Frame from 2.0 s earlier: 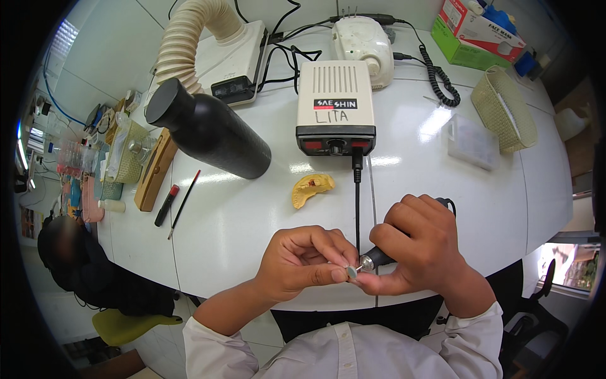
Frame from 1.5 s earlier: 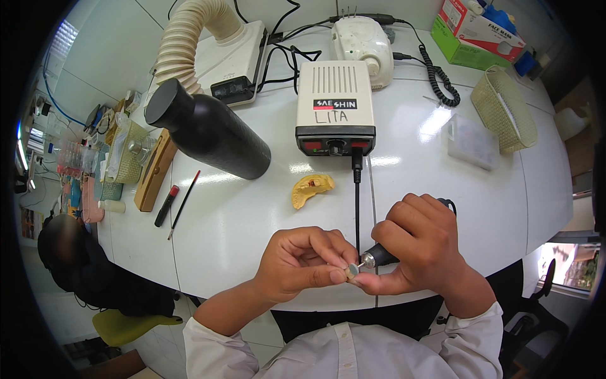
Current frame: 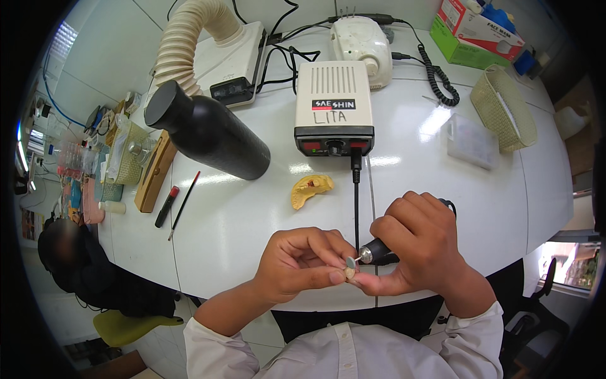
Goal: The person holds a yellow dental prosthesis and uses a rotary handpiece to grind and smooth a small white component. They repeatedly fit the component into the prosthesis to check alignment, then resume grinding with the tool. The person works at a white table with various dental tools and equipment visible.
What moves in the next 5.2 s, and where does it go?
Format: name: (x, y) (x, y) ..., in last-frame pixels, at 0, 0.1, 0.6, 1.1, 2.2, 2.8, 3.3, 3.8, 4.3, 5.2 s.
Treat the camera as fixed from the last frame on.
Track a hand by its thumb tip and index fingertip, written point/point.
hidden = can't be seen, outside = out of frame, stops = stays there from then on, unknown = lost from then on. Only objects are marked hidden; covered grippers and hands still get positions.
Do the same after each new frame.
left hand: (339, 279)/(331, 271) (338, 279)/(329, 271) (341, 279)/(330, 271) (344, 281)/(337, 271) (343, 282)/(340, 271) (344, 283)/(341, 271) (344, 283)/(341, 272) (344, 284)/(342, 272) (344, 282)/(339, 270) (342, 280)/(344, 262)
right hand: (351, 271)/(389, 242) (352, 270)/(392, 241) (354, 268)/(389, 241) (358, 263)/(390, 244) stops

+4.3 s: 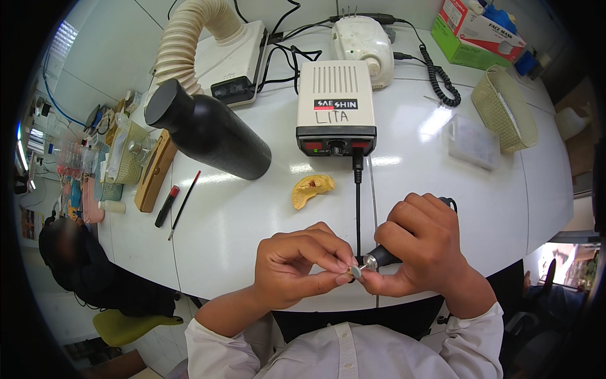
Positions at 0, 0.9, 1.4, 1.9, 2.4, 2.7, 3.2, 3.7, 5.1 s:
black rotary handpiece: (385, 256) (383, 257) (390, 235) (435, 168) (430, 138) (426, 137) (416, 137) (416, 144) (419, 158)
small white dental crown: (349, 271) (348, 270) hidden hidden hidden hidden hidden hidden (390, 173)
left hand: (346, 282)/(341, 271) (344, 280)/(346, 262) (348, 270)/(353, 256) (351, 240)/(356, 230) (358, 218)/(360, 211) (340, 243)/(342, 236) (318, 259)/(318, 250) (315, 257)/(312, 248) (374, 170)/(370, 147)
right hand: (363, 266)/(392, 245) (359, 265)/(393, 246) (366, 253)/(397, 234) (424, 175)/(428, 167) (425, 147)/(431, 137) (422, 147)/(429, 135) (412, 148)/(421, 137) (416, 152)/(426, 127) (398, 179)/(399, 172)

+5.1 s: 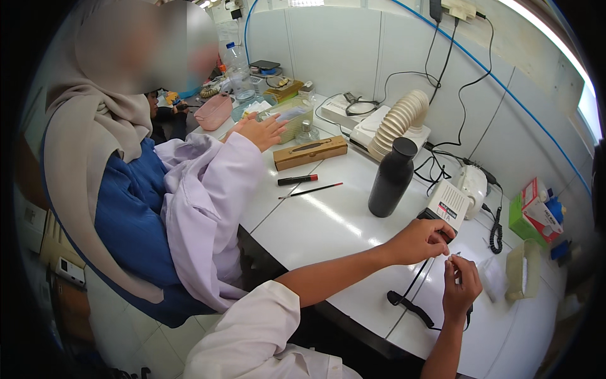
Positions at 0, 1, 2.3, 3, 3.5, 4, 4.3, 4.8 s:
yellow dental model: hidden (409, 244) (425, 264) (431, 263) (428, 264) (431, 267) (430, 267) (434, 264)
small white dental crown: (449, 257) (440, 265) (438, 265) (445, 266) hidden hidden hidden (449, 264)
left hand: (445, 249)/(448, 239) (401, 250)/(398, 240) (430, 274)/(436, 262) (442, 275)/(443, 266) (434, 284)/(441, 260) (436, 283)/(445, 264) (434, 286)/(444, 263) (439, 287)/(452, 256)
right hand: (449, 264)/(453, 260) (441, 270)/(446, 266) (439, 272)/(444, 266) (444, 273)/(450, 266) (443, 272)/(450, 264) (443, 274)/(454, 264) (445, 274)/(453, 267) (451, 273)/(455, 269)

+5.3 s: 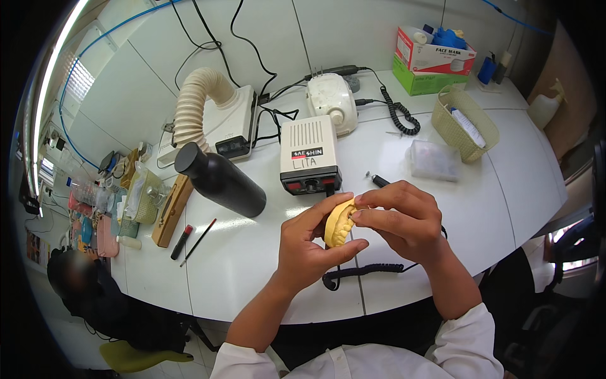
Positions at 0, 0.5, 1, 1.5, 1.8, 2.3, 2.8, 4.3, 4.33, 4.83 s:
left hand: (365, 242)/(350, 195) (359, 237)/(350, 200) (365, 241)/(344, 199) (361, 241)/(343, 202) (364, 240)/(344, 203) (366, 244)/(347, 202) (367, 243)/(347, 200) (365, 228)/(354, 199) stops
right hand: (364, 221)/(363, 214) (359, 222)/(359, 211) (363, 225)/(362, 215) (360, 227)/(361, 217) (359, 228)/(363, 217) (366, 228)/(366, 218) (364, 224)/(361, 218) (372, 212)/(375, 206) stops

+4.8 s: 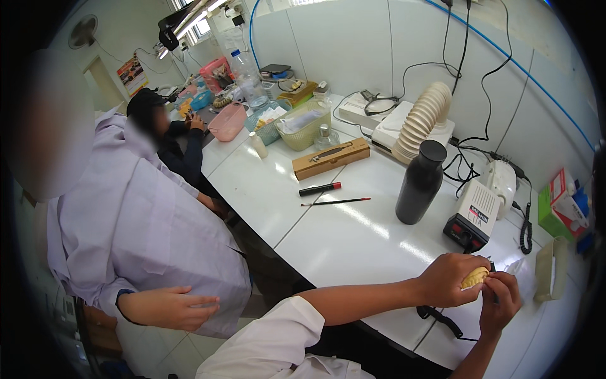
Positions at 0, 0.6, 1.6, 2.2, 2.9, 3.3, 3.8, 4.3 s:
yellow dental model: (474, 278) (471, 270) (472, 265) (473, 266) (481, 262) (478, 253) (477, 258) (474, 263)
left hand: (479, 289)/(485, 268) (481, 274)/(478, 274) (481, 270)/(480, 276) (480, 270)/(479, 276) (479, 252)/(476, 261) (479, 242)/(478, 254) (479, 244)/(476, 262) (480, 270)/(480, 277)
right hand: (483, 284)/(489, 282) (482, 281)/(486, 275) (481, 276)/(487, 272) (482, 278)/(487, 272) (534, 275)/(585, 172) (550, 229)/(569, 182) (486, 271)/(492, 256) (483, 278)/(488, 269)

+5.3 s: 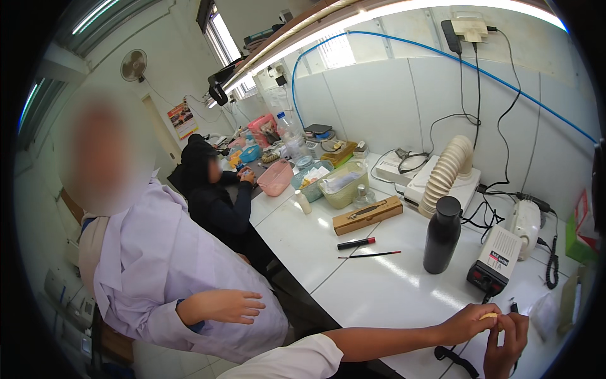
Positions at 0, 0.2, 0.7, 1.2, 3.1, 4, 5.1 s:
yellow dental model: (490, 316) (490, 316) (490, 315) (491, 316) (496, 316) (502, 301) hidden
left hand: (495, 322)/(499, 321) (497, 321)/(499, 322) (498, 319)/(498, 321) (497, 321)/(498, 319) (500, 322)/(500, 316) (508, 311)/(507, 305) (511, 313)/(510, 308)

